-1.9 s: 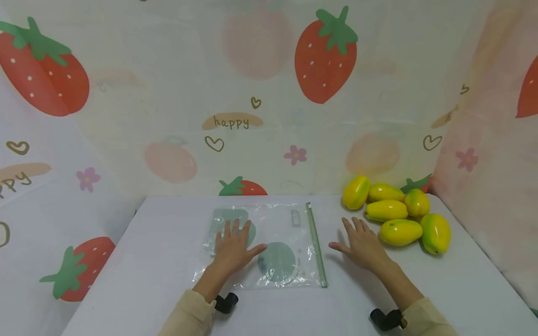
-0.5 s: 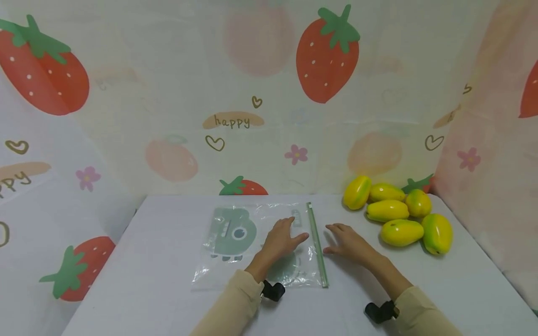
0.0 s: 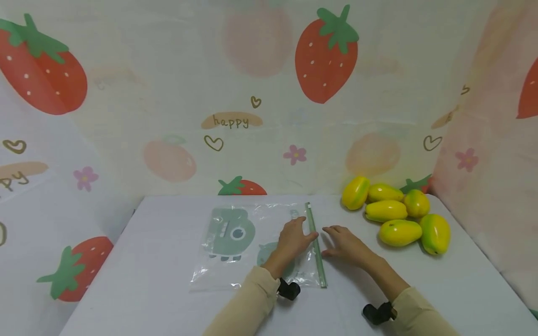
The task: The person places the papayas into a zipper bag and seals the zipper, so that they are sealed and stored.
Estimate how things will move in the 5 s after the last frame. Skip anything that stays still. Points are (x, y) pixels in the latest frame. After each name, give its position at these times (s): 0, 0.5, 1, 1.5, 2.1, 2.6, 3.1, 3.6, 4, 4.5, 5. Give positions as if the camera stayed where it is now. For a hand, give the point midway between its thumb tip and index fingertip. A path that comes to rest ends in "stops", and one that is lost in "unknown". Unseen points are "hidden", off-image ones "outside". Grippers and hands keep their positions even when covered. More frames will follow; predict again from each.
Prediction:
left hand: (305, 221) (307, 224) (304, 227) (302, 228) (304, 236) (303, 239) (299, 241) (297, 244) stops
right hand: (316, 236) (313, 238) (309, 242) (307, 244) (307, 245) (307, 245) (307, 245) (308, 245) (306, 245) (311, 236) (329, 227)

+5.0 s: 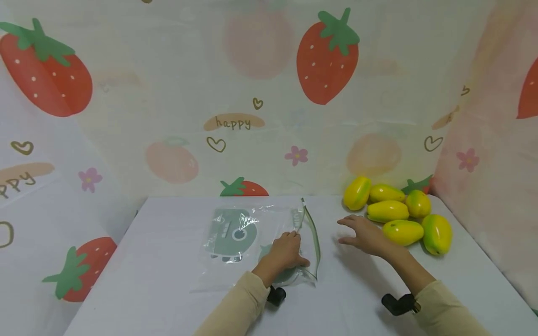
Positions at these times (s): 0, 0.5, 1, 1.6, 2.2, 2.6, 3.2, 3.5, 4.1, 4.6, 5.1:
yellow papaya: (403, 232) (403, 232) (403, 232) (403, 232) (400, 232) (400, 233) (399, 234) (398, 234) (398, 235) (396, 236) (378, 231)
right hand: (331, 227) (352, 221) (367, 221) (380, 223) (384, 227) (385, 229) (386, 230) (384, 230) (384, 231) (382, 230) (364, 225)

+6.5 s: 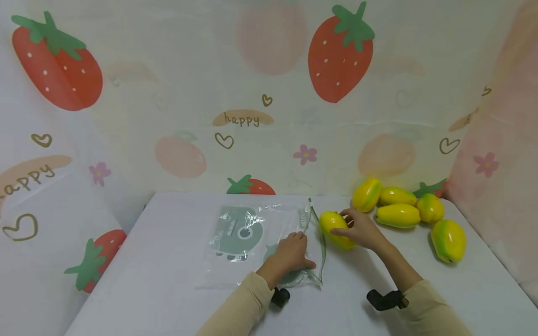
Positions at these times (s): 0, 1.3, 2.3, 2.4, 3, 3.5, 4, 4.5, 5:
yellow papaya: (338, 231) (324, 231) (325, 232) (325, 232) (322, 232) (322, 232) (316, 228) (312, 228) (309, 227)
left hand: (304, 246) (304, 243) (302, 241) (302, 240) (301, 239) (303, 232) (306, 226) stops
right hand: (327, 219) (317, 219) (318, 220) (317, 219) (317, 222) (316, 223) (309, 218) stops

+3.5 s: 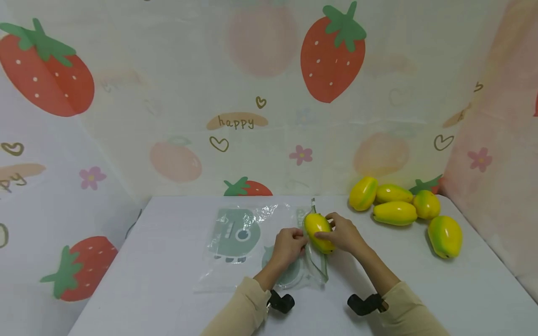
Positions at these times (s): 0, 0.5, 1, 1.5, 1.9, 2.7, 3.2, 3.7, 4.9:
yellow papaya: (319, 232) (314, 229) (310, 228) (307, 227) (301, 223) (294, 220) (286, 222) stops
right hand: (314, 223) (307, 218) (307, 222) (306, 221) (305, 218) (302, 217) (299, 219) (309, 215) (360, 202)

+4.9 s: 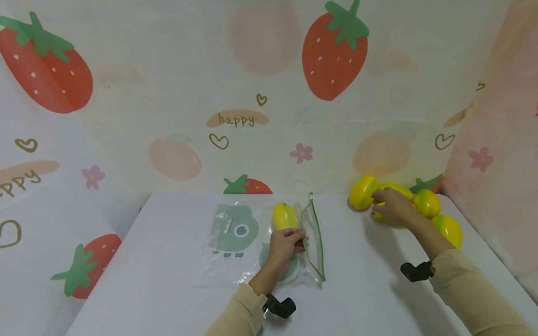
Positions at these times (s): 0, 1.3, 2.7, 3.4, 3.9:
right hand: (360, 201) (376, 205) (374, 207) (380, 209) (381, 211)

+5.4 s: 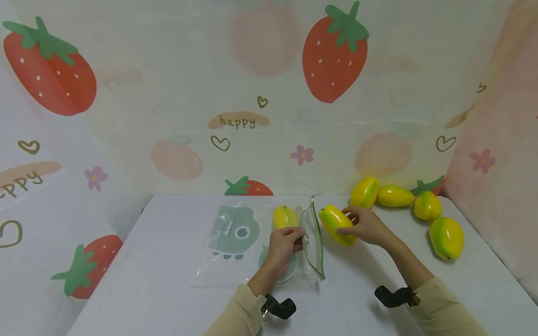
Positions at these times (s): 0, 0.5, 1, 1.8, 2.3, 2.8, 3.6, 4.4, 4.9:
yellow papaya: (338, 226) (320, 229) (313, 228) (297, 223) (287, 222) stops
right hand: (331, 219) (312, 221) (305, 219) (302, 222) (299, 224) (309, 214) (341, 196) (359, 190) (360, 193)

